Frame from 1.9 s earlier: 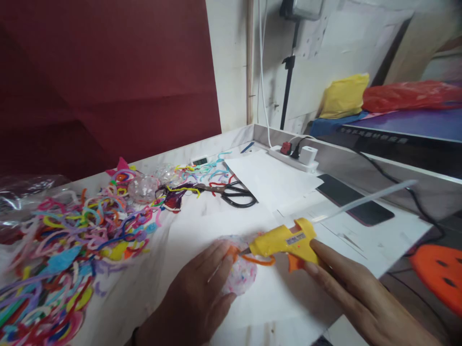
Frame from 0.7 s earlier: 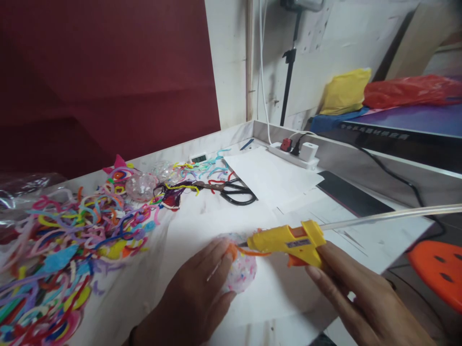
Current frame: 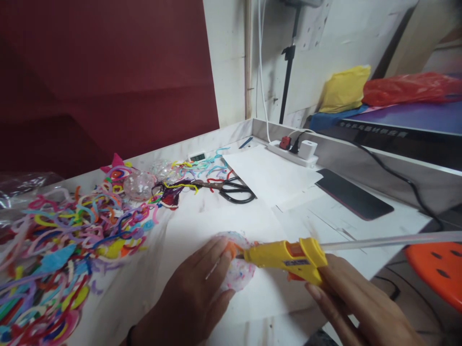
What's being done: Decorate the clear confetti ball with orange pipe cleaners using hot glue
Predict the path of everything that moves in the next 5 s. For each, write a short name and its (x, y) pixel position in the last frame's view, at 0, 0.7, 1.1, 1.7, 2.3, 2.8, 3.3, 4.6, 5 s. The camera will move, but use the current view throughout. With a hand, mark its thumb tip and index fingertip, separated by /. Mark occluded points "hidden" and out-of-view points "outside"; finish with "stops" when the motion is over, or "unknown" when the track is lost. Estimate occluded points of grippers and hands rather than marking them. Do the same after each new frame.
yellow hot glue gun: (292, 258) (291, 258) (301, 247) (286, 198) (292, 200) stops
clear confetti ball: (236, 263) (235, 263) (236, 263) (235, 264) (234, 263) (236, 257) (234, 257) (228, 258) (227, 262)
left hand: (225, 287)/(235, 255) (225, 288)/(235, 255) (224, 288)/(234, 255) (220, 287)/(234, 257) (222, 286)/(233, 255) (228, 284)/(236, 261) (224, 288)/(236, 266) (225, 285)/(234, 273) (216, 286)/(234, 269)
right hand: (314, 294)/(300, 274) (314, 295)/(297, 271) (319, 280)/(308, 261) (299, 205)/(298, 206) (260, 278)/(246, 267) (244, 289)/(230, 289) (250, 290)/(231, 273) (245, 276)/(230, 262) (246, 283)/(228, 253)

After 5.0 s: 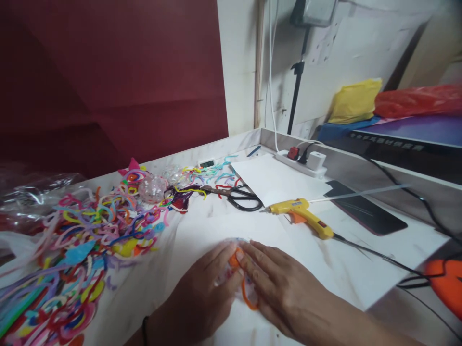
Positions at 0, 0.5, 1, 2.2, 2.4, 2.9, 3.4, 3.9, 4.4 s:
clear confetti ball: (235, 267) (230, 269) (233, 271) (233, 262) (233, 261) (233, 263) (232, 265) (229, 258) (230, 257)
orange pipe cleaner: (238, 260) (236, 260) (231, 259) (234, 251) (232, 250) (230, 248) (232, 248) (227, 247) (228, 245)
left hand: (224, 290)/(243, 274) (227, 296)/(225, 235) (231, 285)/(217, 239) (227, 288)/(234, 257) (227, 287)/(236, 260) (226, 289)/(231, 258) (225, 288)/(228, 253) (221, 279)/(216, 246) (220, 268)/(221, 240)
right hand: (255, 289)/(237, 258) (253, 279)/(237, 256) (251, 259)/(227, 252) (255, 261)/(238, 254) (254, 262)/(235, 258) (261, 260)/(237, 256) (247, 289)/(239, 247) (254, 253)/(235, 228) (252, 248)/(237, 230)

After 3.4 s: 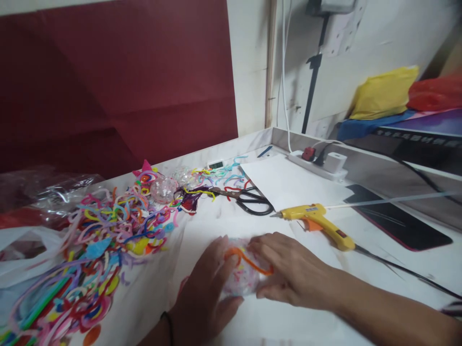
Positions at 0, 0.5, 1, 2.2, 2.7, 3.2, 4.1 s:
yellow hot glue gun: (315, 215) (315, 215) (315, 215) (315, 215) (315, 215) (310, 213) (327, 208)
orange pipe cleaner: (240, 254) (235, 252) (235, 250) (237, 248) (243, 246) (245, 244) (242, 247)
left hand: (232, 294)/(236, 259) (228, 284)/(223, 251) (227, 273)/(229, 245) (228, 254)/(234, 241) (232, 264)/(245, 254) stops
right hand: (256, 299)/(247, 253) (263, 260)/(244, 234) (262, 256)/(245, 235) (258, 257)/(241, 246) (269, 242)/(254, 226) (315, 225)/(325, 229) (331, 228)/(331, 226)

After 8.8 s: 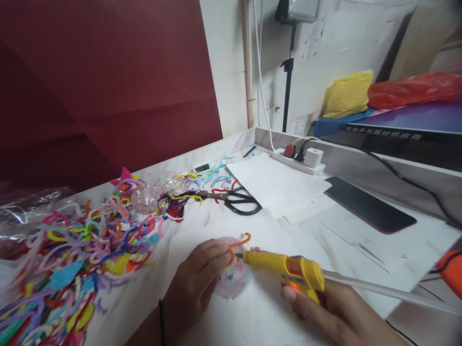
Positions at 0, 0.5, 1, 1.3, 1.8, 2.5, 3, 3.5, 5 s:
yellow hot glue gun: (290, 268) (284, 262) (291, 270) (282, 260) (285, 261) (288, 267) (281, 257) (295, 268) (295, 210)
right hand: (281, 283)/(298, 317) (277, 278)/(290, 308) (283, 290)/(295, 314) (276, 276)/(289, 302) (278, 276)/(282, 291) (281, 281)/(293, 307) (275, 274)/(290, 301) (283, 287)/(298, 311) (289, 219)/(303, 219)

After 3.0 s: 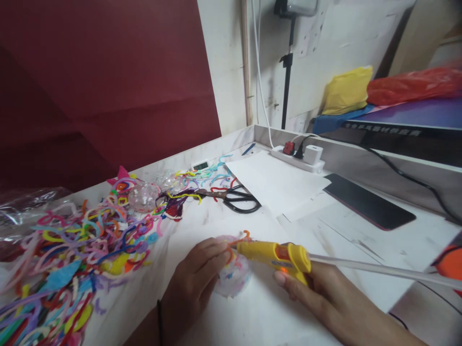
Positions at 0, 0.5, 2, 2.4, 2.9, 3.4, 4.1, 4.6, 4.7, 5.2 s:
yellow hot glue gun: (280, 256) (294, 266) (294, 208) (291, 209) (296, 211) stops
orange pipe cleaner: (231, 247) (232, 246) (231, 249) (232, 247) (232, 247) (232, 250) (232, 254) stops
right hand: (275, 273)/(289, 299) (283, 286)/(298, 309) (288, 217)/(302, 217) (296, 213)/(295, 213) (247, 242)/(240, 246) (246, 254)/(245, 265) (242, 276)/(238, 280) (235, 278)/(227, 279) (233, 280)/(226, 280) (238, 282)/(231, 287)

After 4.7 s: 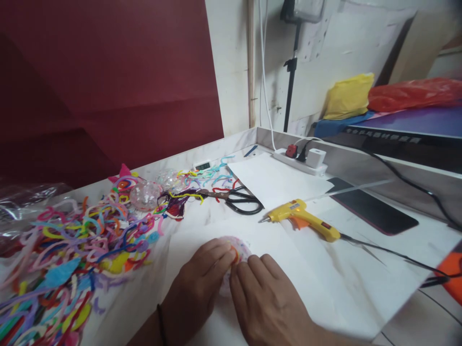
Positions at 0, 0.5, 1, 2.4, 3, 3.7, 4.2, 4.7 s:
orange pipe cleaner: (235, 255) (235, 258) (233, 264) (233, 253) (231, 254) stops
left hand: (226, 272)/(237, 258) (221, 277)/(237, 256) (230, 294)/(238, 258) (218, 276)/(237, 257) (221, 281)/(237, 263) (218, 285)/(234, 266) stops
right hand: (239, 281)/(230, 281) (243, 283)/(235, 288) (237, 281)/(234, 285) (245, 267)/(240, 267) (247, 271)/(235, 266) (253, 268)/(236, 265) (260, 273)/(233, 263) (258, 268)/(234, 258)

